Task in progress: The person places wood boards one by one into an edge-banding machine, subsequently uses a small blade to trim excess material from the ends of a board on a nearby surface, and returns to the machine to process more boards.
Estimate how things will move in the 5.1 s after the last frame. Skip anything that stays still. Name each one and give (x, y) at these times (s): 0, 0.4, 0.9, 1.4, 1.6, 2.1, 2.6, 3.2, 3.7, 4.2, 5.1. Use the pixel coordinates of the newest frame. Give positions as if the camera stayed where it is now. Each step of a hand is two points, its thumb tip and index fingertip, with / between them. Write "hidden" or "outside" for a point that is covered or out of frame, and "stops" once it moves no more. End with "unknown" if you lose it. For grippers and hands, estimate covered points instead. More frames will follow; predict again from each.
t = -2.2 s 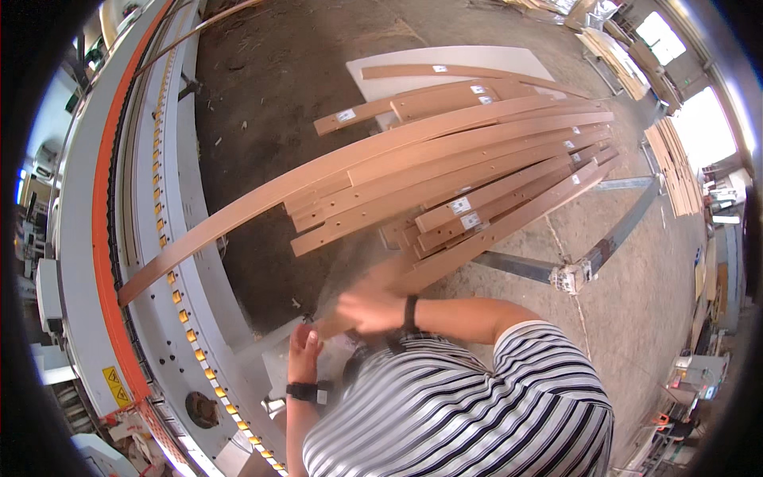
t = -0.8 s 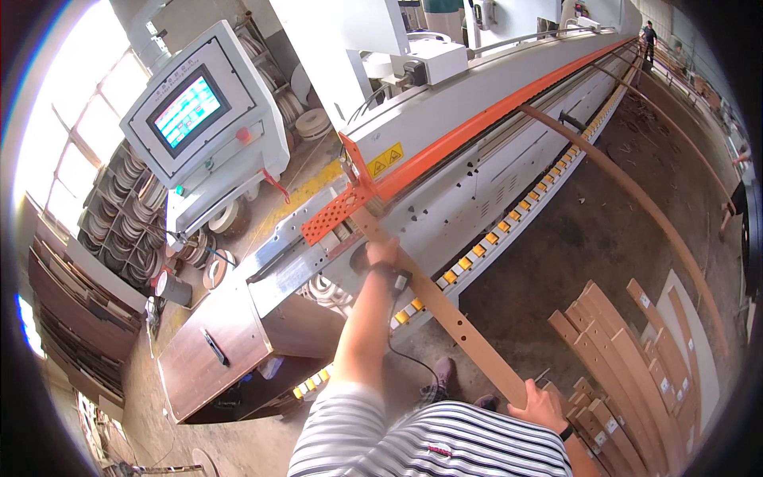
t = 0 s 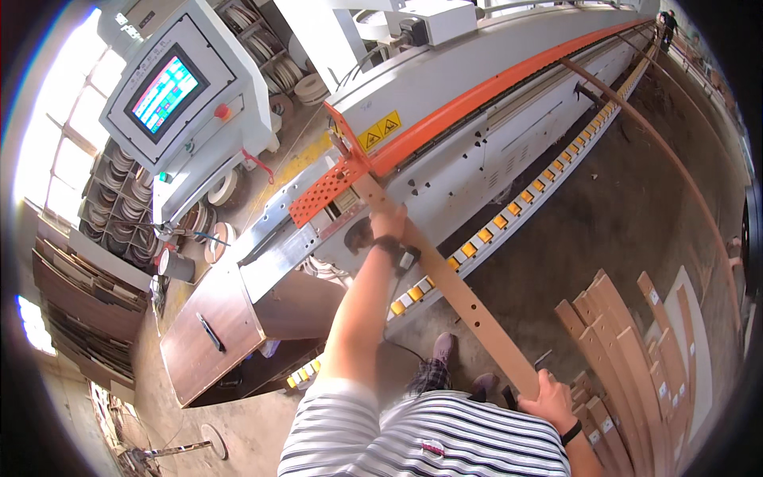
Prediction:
long wood board with drilled holes: (513, 364) (541, 337) (698, 120) stops
short plain wood board: hidden hidden (624, 443) (617, 436) (609, 425) (496, 339) (452, 312) (445, 295) (451, 281) (543, 287) (630, 203)
short wood board with drilled holes: hidden hidden hidden hidden hidden hidden hidden hidden hidden (615, 426) (592, 433)
left hand: (408, 203)/(390, 209) (409, 183)/(409, 175) (473, 285)/(474, 270) (508, 365)/(510, 357) (520, 359)/(516, 353) (411, 250)/(412, 241) (378, 206)/(382, 215) (395, 206)/(383, 211) (400, 199)/(390, 208) (413, 182)/(409, 176) (500, 328)/(498, 326)
right hand: (522, 395)/(540, 378) (561, 364)/(573, 340) (582, 419)/(591, 407) (556, 400)/(564, 390) (533, 392)/(542, 379) (543, 408)/(544, 394) (516, 383)/(525, 378) (508, 366)/(520, 368) (520, 354)/(530, 358) (550, 347)/(556, 337) (530, 391)/(540, 383)

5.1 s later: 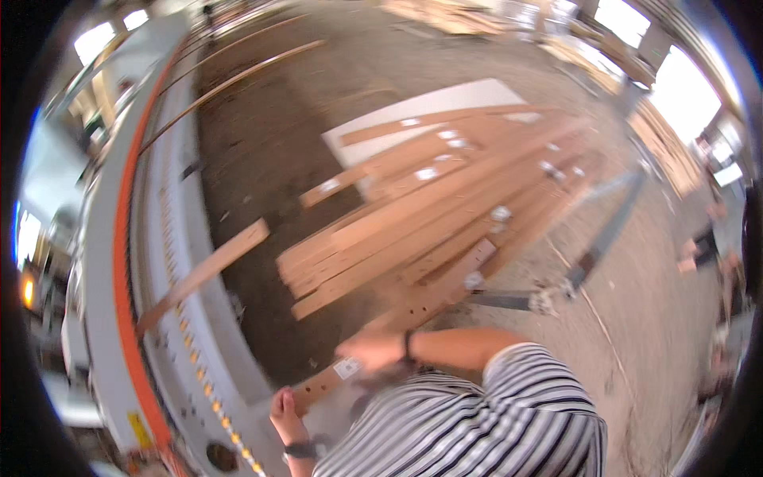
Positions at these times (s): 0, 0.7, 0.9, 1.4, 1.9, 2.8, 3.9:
short wood board with drilled holes: (403, 320) (254, 432) (239, 443) (227, 444) (215, 400) (181, 108) (181, 108)
long wide wood board with label: hidden hidden hidden hidden hidden (420, 243) outside
left hand: (287, 391)/(291, 388) (211, 412)/(224, 419) (205, 421)/(216, 433) (202, 425)/(214, 437) (196, 405)/(191, 407) (312, 401)/(314, 397) (207, 425)/(217, 431)
right hand: (364, 363)/(359, 351) (349, 392)/(335, 371) (336, 404)/(321, 383) (331, 407)/(315, 387) (288, 368)/(276, 355) (361, 315)/(345, 302) (372, 383)/(359, 358)

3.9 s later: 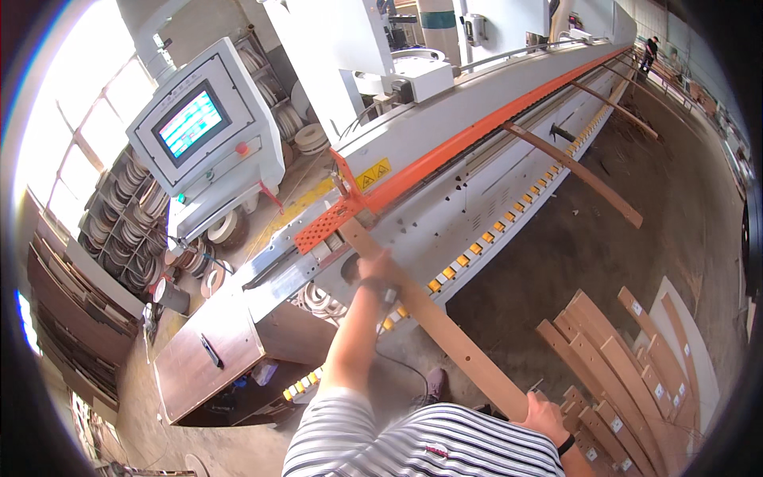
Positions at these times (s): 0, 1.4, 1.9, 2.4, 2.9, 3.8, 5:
long wide wood board with label: (489, 376) (676, 333) (710, 363) stops
long wide plain wood board: hidden hidden hidden (623, 447) (566, 426) (484, 378) (559, 340)
left hand: (386, 246)/(380, 256) (414, 222)/(405, 224) (442, 345)/(443, 332) (493, 367)/(496, 368) (350, 270)/(354, 266) (387, 241)/(372, 251) (408, 223)/(404, 225)
right hand: (511, 418)/(530, 400) (543, 369)/(552, 356) (611, 370)/(610, 370) (538, 391)/(546, 386) (551, 447)/(563, 428) (491, 415)/(518, 390) (530, 371)/(538, 356)

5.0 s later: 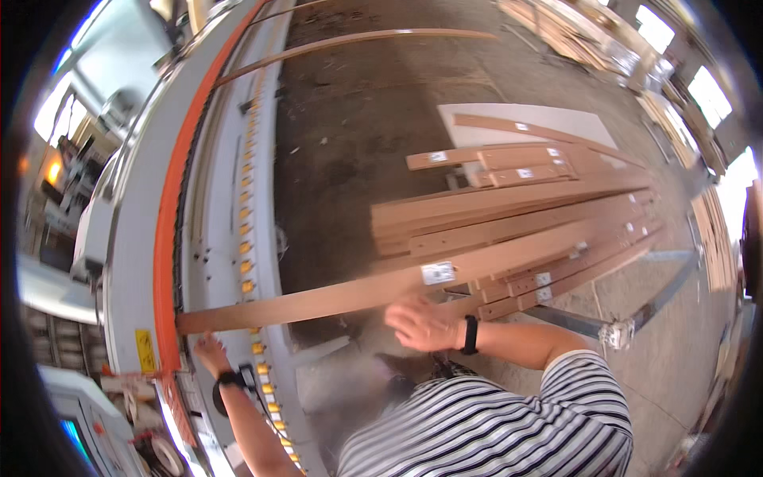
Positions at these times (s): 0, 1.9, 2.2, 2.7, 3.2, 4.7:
long wide plain wood board: (387, 289) (301, 121) stops
long wide wood board with holes: hidden (367, 377) (363, 379) (345, 362) (421, 274) (363, 42)
left hand: (208, 329)/(209, 332) (213, 360)/(217, 369) (213, 365)/(215, 376) (206, 351)/(212, 370) (208, 329)/(201, 324) (296, 365)/(306, 366)
right hand: (402, 327)/(392, 314) (447, 354)/(448, 338) (448, 350)/(448, 338) (442, 349)/(436, 321) (413, 313)/(404, 300) (449, 292)/(439, 285)

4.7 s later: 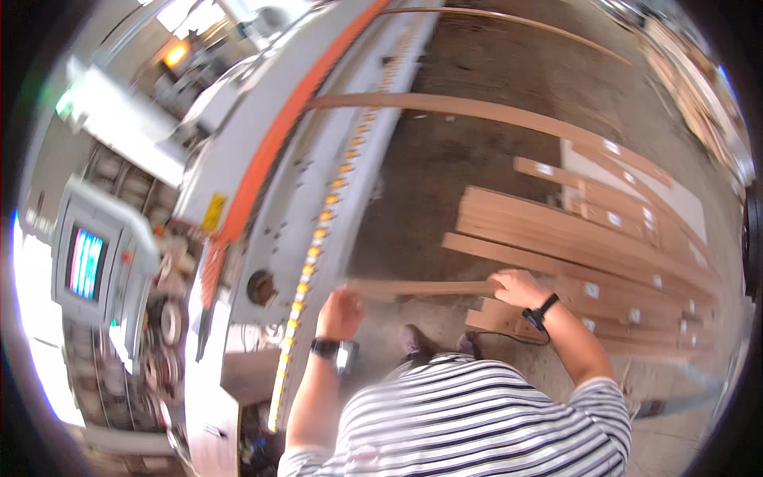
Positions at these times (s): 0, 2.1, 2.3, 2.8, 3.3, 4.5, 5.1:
very short wood board: (423, 287) (267, 78) stops
narrow wood board with end hole: hidden hidden (609, 294) (619, 293) (595, 285) (306, 306) (288, 296)
left hand: (337, 286)/(346, 290) (260, 243)/(265, 239) (228, 276)/(233, 275) (320, 307)/(323, 304) (401, 319)/(403, 302) (275, 260)/(275, 270) (264, 250)/(262, 263)
right hand: (499, 287)/(493, 278) (434, 257)/(441, 242) (543, 272)/(546, 262) (555, 285)/(567, 268) (505, 292)/(516, 272) (403, 337)/(412, 312) (387, 334)/(395, 309)

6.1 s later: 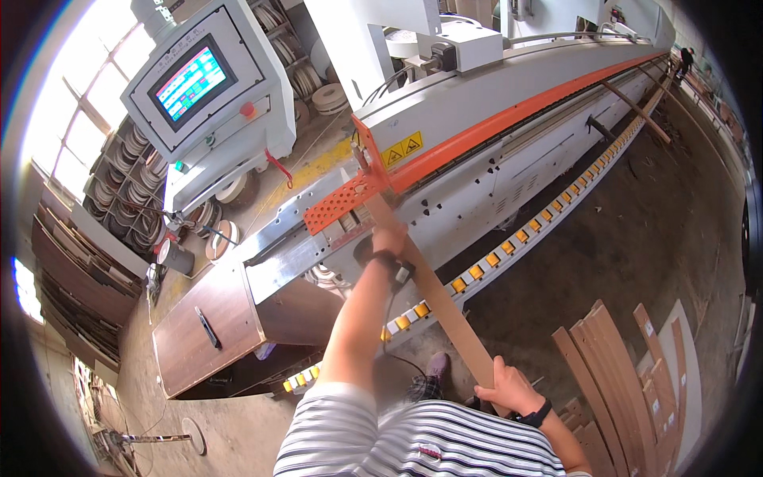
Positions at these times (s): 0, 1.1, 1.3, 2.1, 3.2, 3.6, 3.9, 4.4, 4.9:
narrow wood board with end hole: (441, 304) outside (203, 452) (165, 439) (171, 368) (171, 368) (170, 367) (165, 364) (164, 366)
black utility knife: (209, 328) (209, 328) (209, 328) (209, 328) (224, 318) (225, 359) (225, 366) (219, 367) (233, 371)
left hand: (406, 222)/(392, 221) (221, 432)/(210, 427) (145, 461)/(143, 456) (226, 441)/(224, 436) (211, 365)/(205, 347) (214, 377)/(206, 357) stops
right hand: (477, 387)/(497, 366) (389, 439)/(388, 426) (372, 418)/(373, 407) (181, 404)/(190, 416) (240, 337)/(241, 328) (230, 373)/(239, 370) (233, 379)/(237, 369) (227, 378)/(232, 375) (240, 382)/(246, 378)

